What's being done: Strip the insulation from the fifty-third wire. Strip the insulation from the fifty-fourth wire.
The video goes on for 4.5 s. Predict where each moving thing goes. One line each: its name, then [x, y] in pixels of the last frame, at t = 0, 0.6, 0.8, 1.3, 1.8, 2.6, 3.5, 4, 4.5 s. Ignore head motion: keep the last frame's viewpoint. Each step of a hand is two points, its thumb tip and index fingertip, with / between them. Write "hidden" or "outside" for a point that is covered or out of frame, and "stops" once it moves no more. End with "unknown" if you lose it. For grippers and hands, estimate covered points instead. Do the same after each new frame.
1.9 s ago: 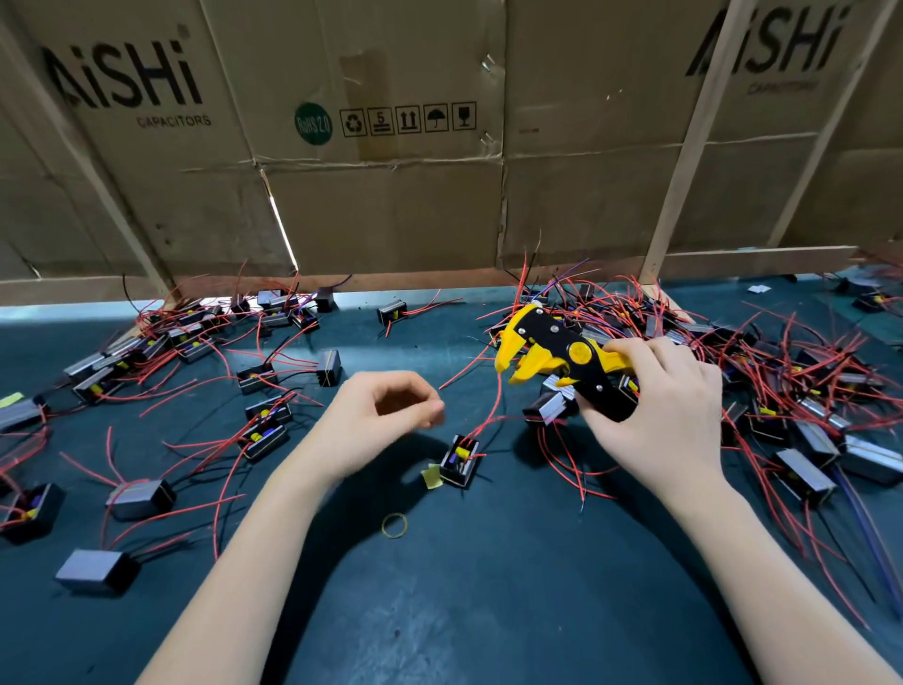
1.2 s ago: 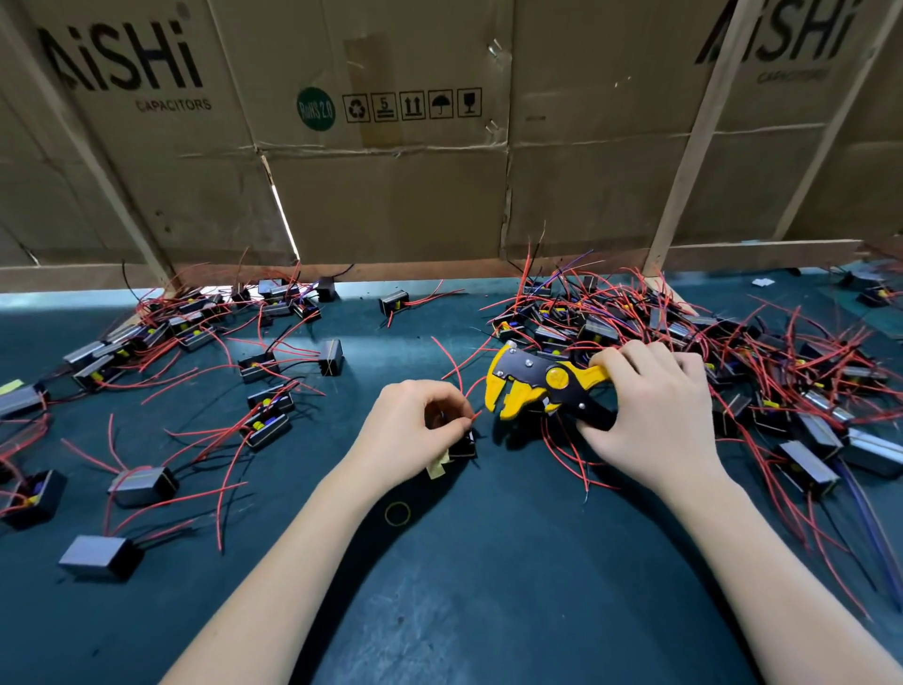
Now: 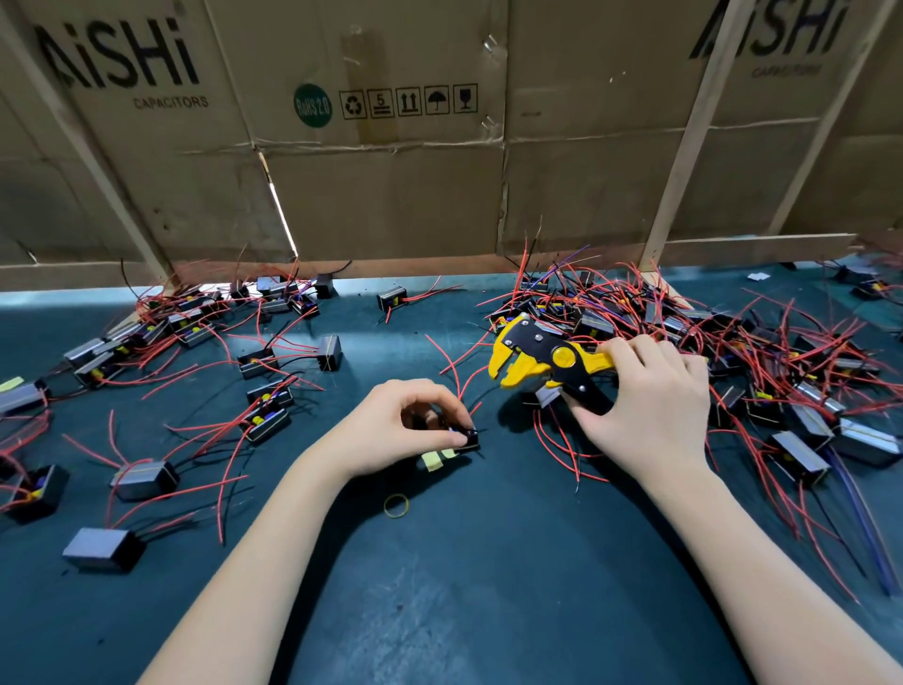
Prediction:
yellow and black wire stripper: [552, 362] [544, 372] [545, 373] [541, 364] [540, 374] [533, 373] [566, 351] [569, 344] [604, 315]
black module with red wires: [457, 438] [460, 430] [459, 429] [459, 427] [457, 429] [458, 427] [508, 385] stops
black module with red wires: [329, 353] [329, 353] [329, 353] [329, 353] [329, 353] [329, 353] [358, 363] [423, 393] [433, 376]
left hand: [464, 436]/[465, 428] [478, 435]/[471, 429] [483, 427]/[469, 426] [480, 419]/[468, 423] [479, 422]/[466, 426] [474, 415]/[464, 419] [366, 372]/[349, 348] [438, 396]/[422, 411] [424, 377]/[424, 378]
right hand: [575, 390]/[612, 361] [573, 398]/[600, 363] [574, 401]/[600, 365] [567, 382]/[595, 351] [570, 392]/[596, 357] [561, 391]/[595, 365] [575, 376]/[612, 346] [575, 365]/[619, 343] [589, 346]/[621, 317]

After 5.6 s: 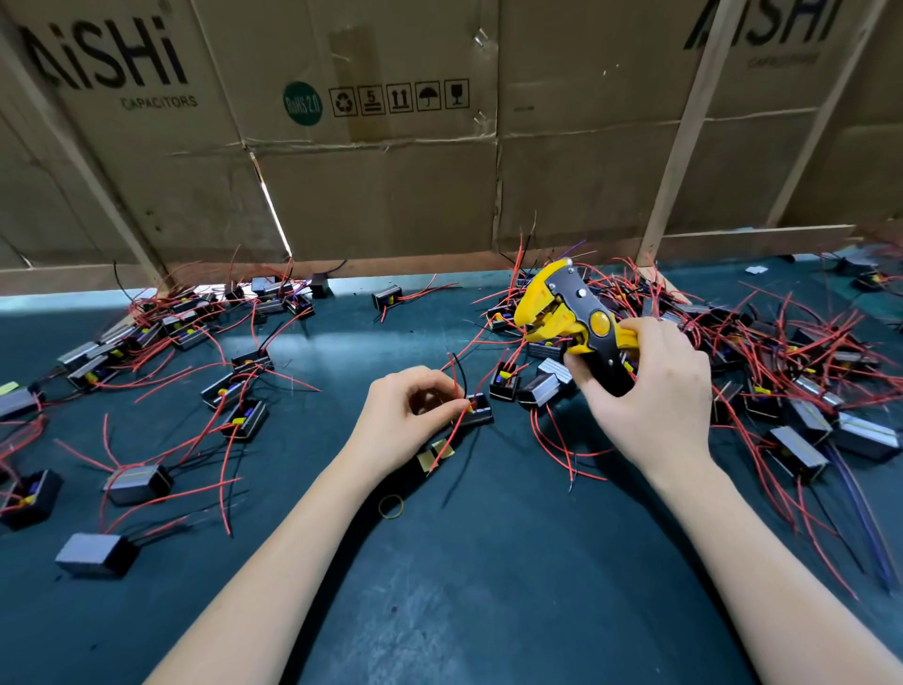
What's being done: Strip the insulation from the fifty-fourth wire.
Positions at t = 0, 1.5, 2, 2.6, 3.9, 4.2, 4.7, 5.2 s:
yellow and black wire stripper: [580, 323] [549, 357] [548, 358] [556, 348] [544, 359] [557, 361] [555, 351] [550, 351]
black module with red wires: [473, 411] [424, 433] [426, 436] [428, 434] [432, 446] [433, 448] stops
left hand: [467, 402]/[460, 405] [468, 390]/[469, 401] [468, 392]/[470, 407] [465, 376]/[473, 408] [472, 385]/[470, 421] [472, 379]/[476, 423] [480, 394]/[469, 418] [477, 394]/[470, 417]
right hand: [573, 352]/[614, 339] [554, 388]/[605, 358] [555, 382]/[598, 362] [565, 378]/[610, 360] [554, 385]/[595, 374] [561, 385]/[603, 359] [562, 382]/[602, 353] [561, 380]/[598, 353]

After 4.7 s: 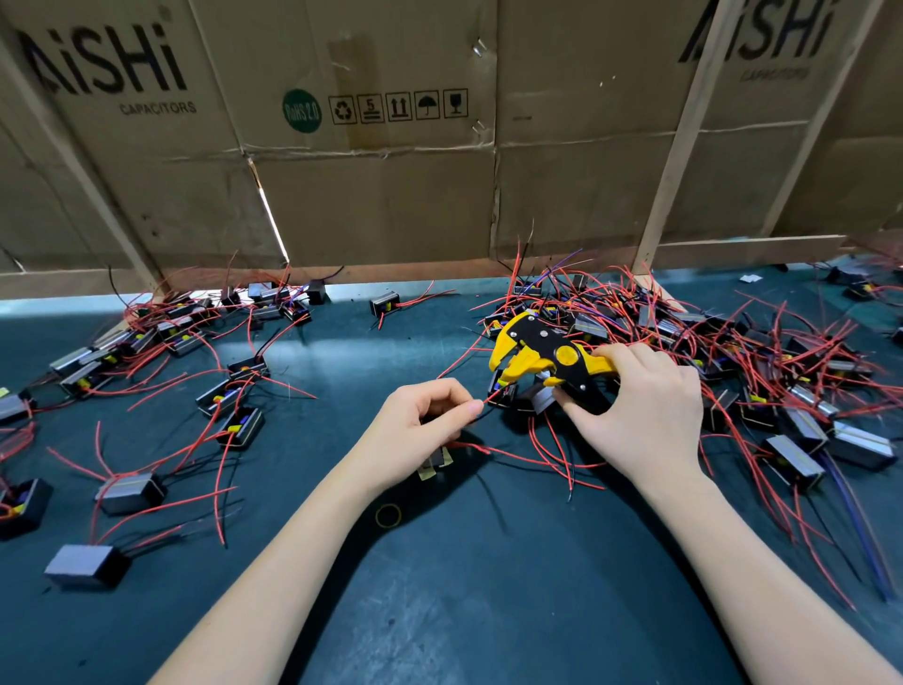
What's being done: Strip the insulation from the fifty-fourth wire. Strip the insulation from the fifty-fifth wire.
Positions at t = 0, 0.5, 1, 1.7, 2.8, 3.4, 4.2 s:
yellow and black wire stripper: [553, 359] [548, 359] [542, 366] [539, 373] [570, 350] [578, 342] [540, 378]
black module with red wires: [437, 456] [436, 459] [436, 460] [433, 459] [455, 433] [455, 433] [492, 408]
black module with red wires: [219, 398] [219, 398] [219, 398] [219, 398] [219, 398] [242, 394] hidden
left hand: [478, 402]/[467, 427] [475, 402]/[468, 426] [478, 403]/[467, 429] [470, 400]/[462, 425] [428, 375]/[412, 328] [328, 375]/[345, 364] [399, 353]/[416, 352]
right hand: [560, 390]/[599, 361] [558, 389]/[596, 361] [552, 390]/[591, 391] [544, 403]/[581, 377] [567, 376]/[613, 356] [577, 369]/[617, 349] [550, 409]/[586, 380]

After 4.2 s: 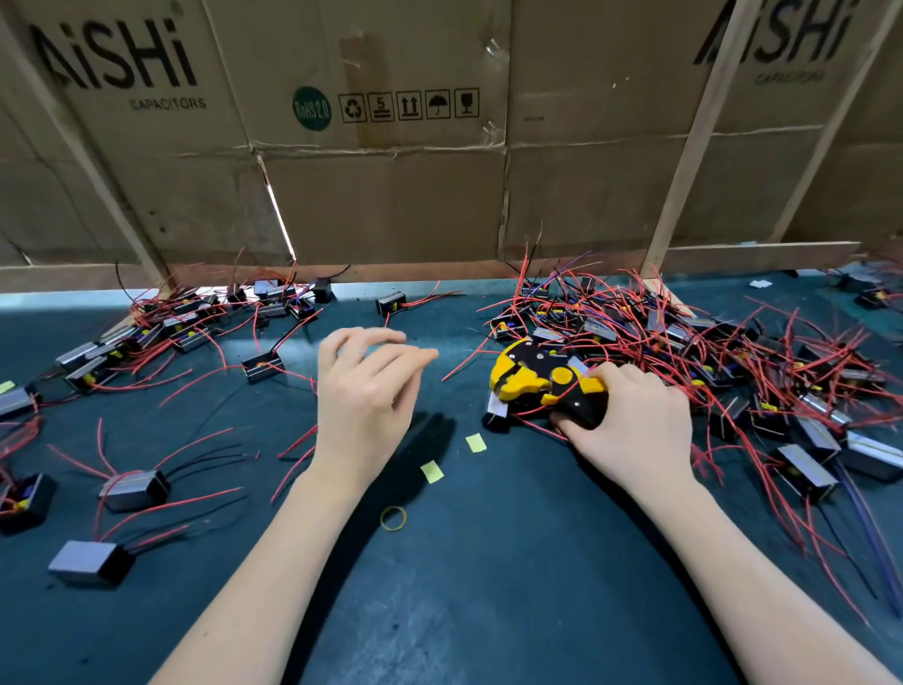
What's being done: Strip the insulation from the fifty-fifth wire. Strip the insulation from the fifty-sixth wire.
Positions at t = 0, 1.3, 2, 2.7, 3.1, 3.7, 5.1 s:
yellow and black wire stripper: [547, 381] [585, 358] [574, 365] [578, 358] [581, 357] [590, 348] [553, 378]
black module with red wires: hidden [400, 410] [380, 426] [383, 437] [399, 425] [421, 402] [467, 444]
left hand: [407, 354]/[423, 353] [409, 407]/[413, 398] [374, 387]/[358, 403] [254, 352]/[221, 320] [430, 430]/[433, 417] [432, 400]/[421, 378] [476, 416]/[475, 424]
right hand: [557, 413]/[593, 384] [557, 390]/[532, 374] [539, 403]/[528, 390] [549, 402]/[527, 388] [540, 401]/[528, 394] [550, 389]/[550, 386] [585, 416]/[602, 370]

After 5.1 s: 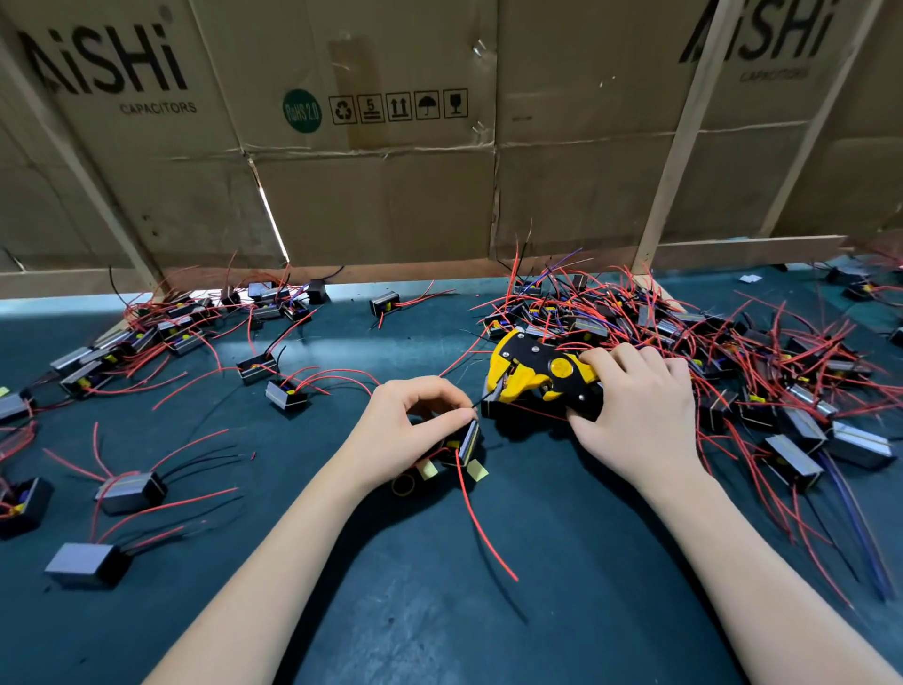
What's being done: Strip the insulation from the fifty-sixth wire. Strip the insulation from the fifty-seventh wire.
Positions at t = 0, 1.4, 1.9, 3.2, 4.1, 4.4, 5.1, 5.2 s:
yellow and black wire stripper: [545, 374] [562, 363] [566, 362] [540, 380] [578, 345] stops
black module with red wires: [460, 441] [476, 438] [463, 426] [467, 449] [428, 425] [444, 391] [458, 382] [458, 382]
black module with red wires: [286, 397] [286, 397] [286, 397] [286, 397] [286, 397] [286, 397] [296, 381] [301, 382]
left hand: [469, 413]/[468, 421] [470, 409]/[468, 405] [463, 390]/[466, 400] [479, 411]/[481, 422] [415, 392]/[422, 406] [420, 396]/[429, 364] [297, 394]/[305, 379] [316, 396]/[321, 374]
right hand: [577, 411]/[593, 365] [574, 393]/[610, 370] [579, 392]/[613, 374] [561, 409]/[590, 398] [577, 372]/[613, 363] stops

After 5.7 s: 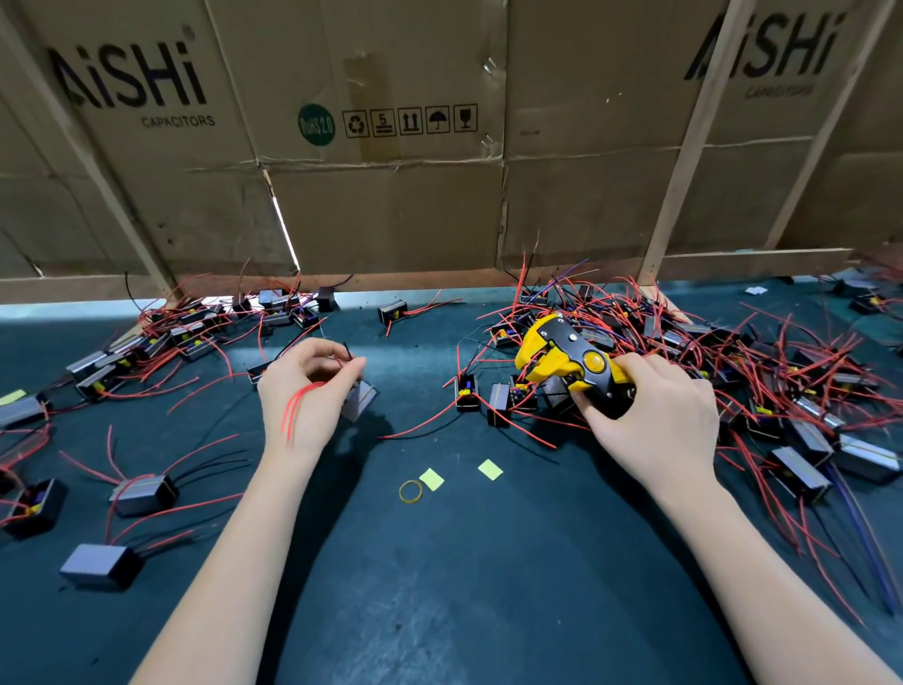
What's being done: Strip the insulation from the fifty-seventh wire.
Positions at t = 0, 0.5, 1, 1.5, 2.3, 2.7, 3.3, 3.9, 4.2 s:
black module with red wires: [356, 398] [447, 471] [453, 445] [446, 470] [479, 484] [495, 500] [479, 503] [479, 511] [478, 511]
left hand: [356, 360]/[349, 363] [470, 435]/[465, 434] [440, 377]/[456, 372] [455, 384]/[461, 389] [473, 403]/[487, 405] [477, 413]/[489, 415] [469, 413]/[471, 409] [475, 426]/[479, 406] [452, 376]/[443, 427]

